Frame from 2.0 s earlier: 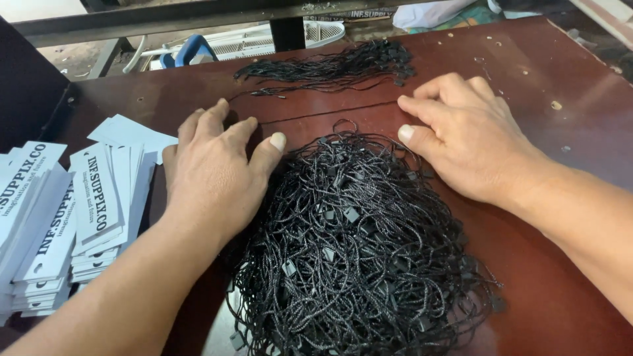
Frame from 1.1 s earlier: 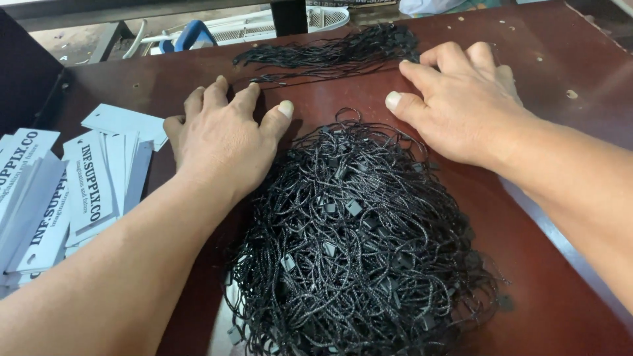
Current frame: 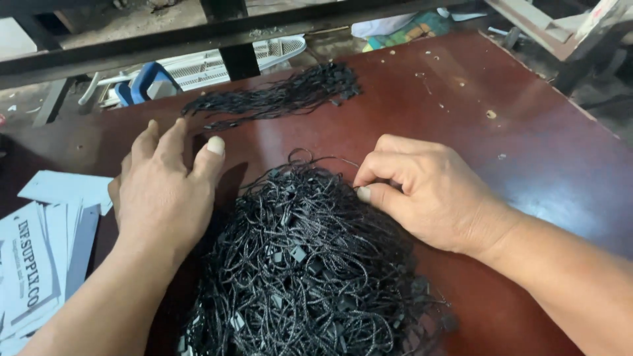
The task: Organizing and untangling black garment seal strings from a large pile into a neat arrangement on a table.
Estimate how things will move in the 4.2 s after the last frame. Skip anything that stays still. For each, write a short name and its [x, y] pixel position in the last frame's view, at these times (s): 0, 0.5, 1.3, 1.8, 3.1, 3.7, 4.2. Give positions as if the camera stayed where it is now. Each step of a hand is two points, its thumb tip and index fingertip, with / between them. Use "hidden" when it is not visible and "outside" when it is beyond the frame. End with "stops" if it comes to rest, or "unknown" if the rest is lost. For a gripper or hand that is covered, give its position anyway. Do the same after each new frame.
black seal string: hidden hidden hidden hidden [363, 139] [287, 147] [288, 146]
left hand: [212, 143]/[183, 122] [210, 142]/[183, 128] [206, 142]/[188, 134] [206, 141]/[190, 137] [345, 166]/[339, 182] [192, 162]/[200, 170] [186, 163]/[186, 147]
right hand: [363, 189]/[364, 194] [367, 189]/[374, 191] [368, 193]/[367, 201] [375, 188]/[368, 186] [376, 118]/[382, 105] [371, 140]/[372, 133] [380, 130]/[366, 122]

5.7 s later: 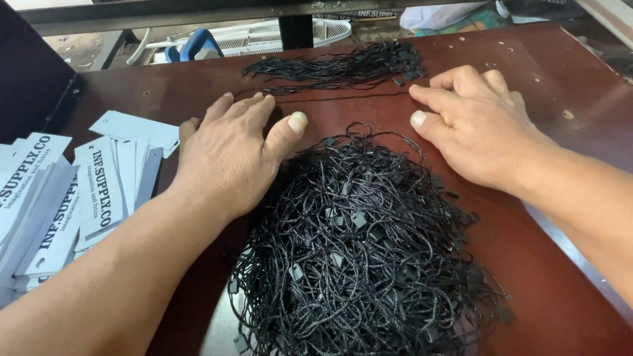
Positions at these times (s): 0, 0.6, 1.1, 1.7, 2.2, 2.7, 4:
left hand: [299, 115]/[270, 99] [303, 105]/[269, 93] [282, 95]/[260, 80] [280, 95]/[263, 88] [280, 96]/[268, 91] [281, 99]/[269, 95] [283, 100]/[277, 96]
right hand: [420, 111]/[412, 90] [401, 105]/[406, 75] [430, 163]/[408, 150] [428, 158]/[429, 164] [439, 148]/[443, 159] [437, 167]/[461, 179] [454, 156]/[444, 175]

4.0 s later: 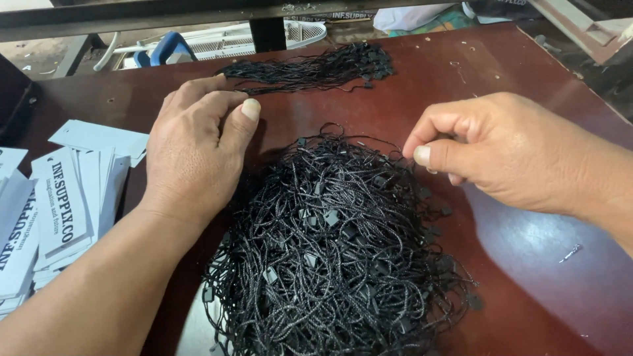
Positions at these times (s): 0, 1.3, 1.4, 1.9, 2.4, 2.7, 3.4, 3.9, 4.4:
black seal string: [408, 166] [326, 116] [322, 121] [324, 117] [307, 106] [303, 93] [305, 88] hidden hidden
left hand: [251, 104]/[245, 100] [247, 118]/[245, 133] [239, 125]/[245, 135] [262, 144]/[245, 129] [270, 132]/[240, 129] [269, 123]/[233, 119] [266, 120]/[233, 100] [232, 95]/[213, 83] [230, 96]/[223, 88]
right hand: [419, 153]/[412, 171] [407, 116]/[404, 113] [400, 115]/[396, 117] [415, 129]/[394, 116] [383, 109]/[360, 94] [390, 99]/[373, 79] [388, 95]/[380, 69] [384, 163]/[375, 155] [390, 166]/[388, 170]

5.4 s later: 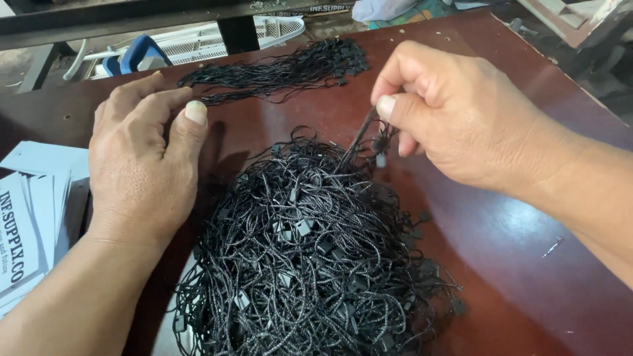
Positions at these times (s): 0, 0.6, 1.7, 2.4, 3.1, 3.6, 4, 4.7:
black seal string: [360, 136] [354, 135] [350, 123] [370, 114] [322, 109] [298, 113] [290, 126] [294, 99]
left hand: [195, 109]/[191, 93] [317, 85]/[320, 64] [283, 147]/[315, 145] [380, 122]/[379, 101] [225, 109]/[227, 139] [201, 124]/[213, 139] [207, 116]/[212, 122] [230, 105]/[225, 113]
right hand: [389, 105]/[385, 114] [366, 129]/[352, 134] [404, 109]/[398, 101] [377, 94]/[374, 101] [423, 111]/[414, 108] [390, 103]/[388, 106] [369, 95]/[365, 94] [380, 90]/[366, 86]

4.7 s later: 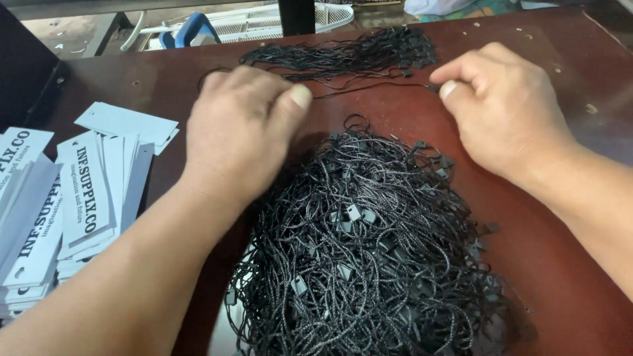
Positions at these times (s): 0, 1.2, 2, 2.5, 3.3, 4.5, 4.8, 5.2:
black seal string: [361, 88] [346, 90] [345, 80] hidden hidden hidden hidden hidden
black seal string: [208, 73] [208, 73] [208, 73] [208, 73] [211, 70] [350, 93] [354, 100] [358, 92]
left hand: [301, 87]/[289, 95] [310, 103]/[285, 101] [310, 106]/[282, 98] [233, 115]/[211, 128] [193, 99]/[191, 109] [267, 92]/[278, 103] [275, 90]/[270, 92] [327, 129]/[304, 102]
right hand: [453, 86]/[436, 81] [402, 87]/[411, 54] [409, 101]/[418, 63] [431, 90]/[444, 53] [447, 84]/[457, 53] [422, 90]/[414, 83] [435, 88]/[424, 72] [423, 122]/[421, 88]

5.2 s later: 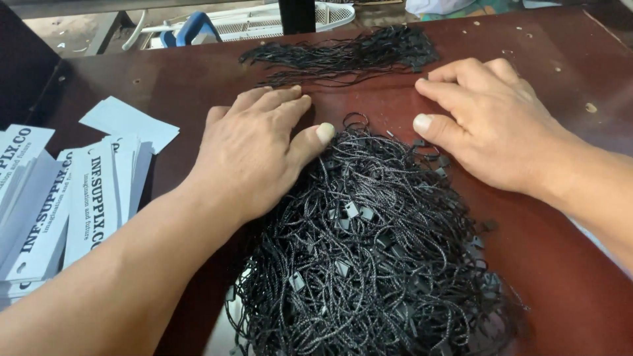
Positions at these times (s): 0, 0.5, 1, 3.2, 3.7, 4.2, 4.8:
left hand: [327, 125]/[304, 100] [332, 113]/[306, 89] [328, 102]/[299, 61] [340, 82]/[302, 41] [336, 80]/[294, 40] [286, 65]/[255, 32] [311, 106]/[280, 78]
right hand: [422, 119]/[421, 85] [405, 106]/[407, 65] [416, 90]/[420, 50] unknown

